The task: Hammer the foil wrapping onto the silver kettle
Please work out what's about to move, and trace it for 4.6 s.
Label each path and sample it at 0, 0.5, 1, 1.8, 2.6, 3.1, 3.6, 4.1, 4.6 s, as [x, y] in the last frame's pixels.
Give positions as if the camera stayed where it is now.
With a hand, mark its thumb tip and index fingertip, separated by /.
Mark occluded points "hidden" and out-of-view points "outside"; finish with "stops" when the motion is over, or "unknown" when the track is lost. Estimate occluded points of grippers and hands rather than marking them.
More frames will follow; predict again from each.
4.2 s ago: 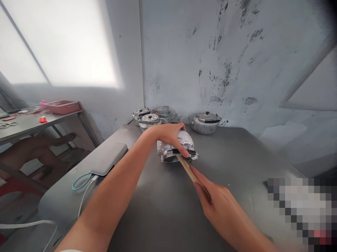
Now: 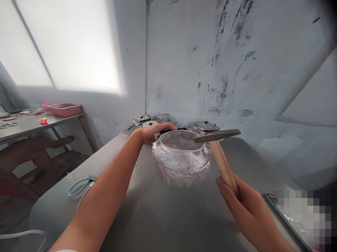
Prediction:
silver foil-textured kettle with black handle: [182, 160] [183, 157] [183, 156] [182, 155] [173, 164] stops
left hand: [176, 128]/[177, 137] [178, 128]/[178, 136] [178, 128]/[177, 136] [179, 128]/[175, 139] [173, 142]/[171, 147] [171, 174]/[184, 139] [170, 171]/[185, 139] [182, 150]/[175, 151] [185, 160]/[176, 161]
right hand: [218, 182]/[231, 200] [217, 180]/[228, 197] [215, 179]/[227, 197] [215, 179]/[228, 197] [216, 177]/[230, 197] [216, 177]/[230, 195] [217, 176]/[229, 194] stops

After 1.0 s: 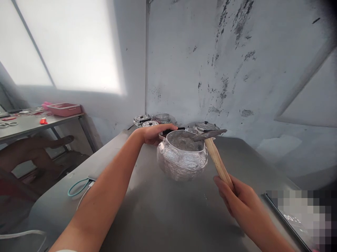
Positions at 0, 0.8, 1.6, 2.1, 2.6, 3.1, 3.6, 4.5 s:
silver foil-textured kettle with black handle: [183, 156] [182, 155] [173, 164] stops
left hand: [178, 128]/[177, 136] [179, 128]/[175, 139] [173, 142]/[171, 147] [171, 174]/[184, 139] [170, 171]/[185, 139] [182, 150]/[175, 151] [185, 161]/[176, 162] [169, 161]/[175, 161]

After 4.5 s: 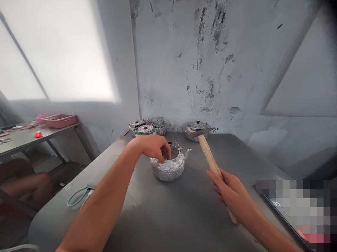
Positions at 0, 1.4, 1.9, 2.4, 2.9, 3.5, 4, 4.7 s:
silver foil-textured kettle with black handle: [168, 164] [169, 147] [177, 161] [178, 163] stops
round metal mesh strainer: [156, 120] [156, 120] [156, 120] [156, 120] [159, 121] [160, 115] [183, 143] [180, 146]
left hand: [163, 162]/[169, 161] [167, 136]/[171, 132] [171, 146]/[170, 146] [161, 124]/[157, 118] [164, 122]/[155, 119] [166, 118]/[156, 108] [182, 155]/[184, 133] [182, 157]/[182, 136]

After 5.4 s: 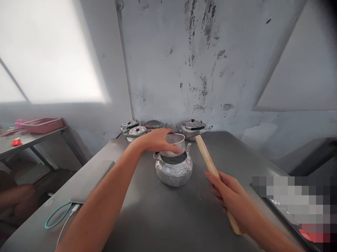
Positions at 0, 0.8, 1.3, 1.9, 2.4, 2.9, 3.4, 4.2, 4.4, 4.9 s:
silver foil-textured kettle with black handle: [174, 169] [174, 169] [174, 169] [171, 160] [168, 159] [168, 152] [169, 163] [168, 173] [166, 169] [169, 160]
wooden-handled hammer: [213, 170] [213, 171] [214, 169] [216, 163] [212, 163] [208, 162] [205, 183] [197, 200] [194, 198] [194, 187]
round metal mesh strainer: [175, 145] [163, 141] [163, 140] [163, 140] [163, 140] [163, 140] [163, 140] [163, 140] [163, 140] hidden
left hand: [179, 151]/[176, 134] [165, 146]/[164, 132] [166, 136]/[164, 141] [166, 148]/[168, 148] [164, 146]/[168, 144] [167, 140]/[168, 133] [180, 165]/[175, 144] [181, 174]/[191, 155] [177, 165]/[183, 152] [180, 160]/[181, 135]
right hand: [205, 172]/[217, 188] [205, 171]/[219, 189] [207, 170]/[221, 187] [210, 171]/[227, 188] [209, 172]/[223, 189] [210, 172]/[228, 189] [213, 187]/[231, 210] [202, 216]/[206, 221] [203, 211]/[204, 219] [199, 192]/[204, 208]

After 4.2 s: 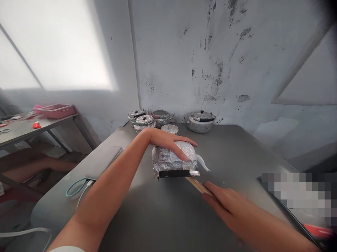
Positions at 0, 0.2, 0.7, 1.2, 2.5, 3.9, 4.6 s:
silver foil-textured kettle with black handle: [174, 160] [173, 157] [176, 148] [179, 147] [174, 147] stops
wooden-handled hammer: [201, 188] [199, 185] [199, 176] [196, 173] [189, 170] stops
left hand: [188, 161]/[199, 145] [185, 153]/[190, 142] [188, 148]/[190, 125] [184, 160]/[186, 131] [179, 158]/[189, 131] stops
right hand: [205, 202]/[208, 207] [206, 197]/[207, 204] [204, 180]/[207, 195] [200, 179]/[206, 194] [195, 180]/[187, 165] stops

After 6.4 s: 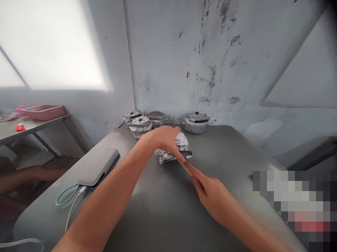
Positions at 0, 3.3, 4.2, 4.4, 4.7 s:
wooden-handled hammer: [190, 172] [203, 195] [192, 170] stops
left hand: [186, 163]/[181, 133] [177, 153]/[174, 126] [176, 156]/[177, 128] [178, 157]/[178, 129] [181, 156]/[181, 132]
right hand: [194, 177]/[184, 161] [215, 212]/[208, 195] [202, 178]/[206, 184] unknown

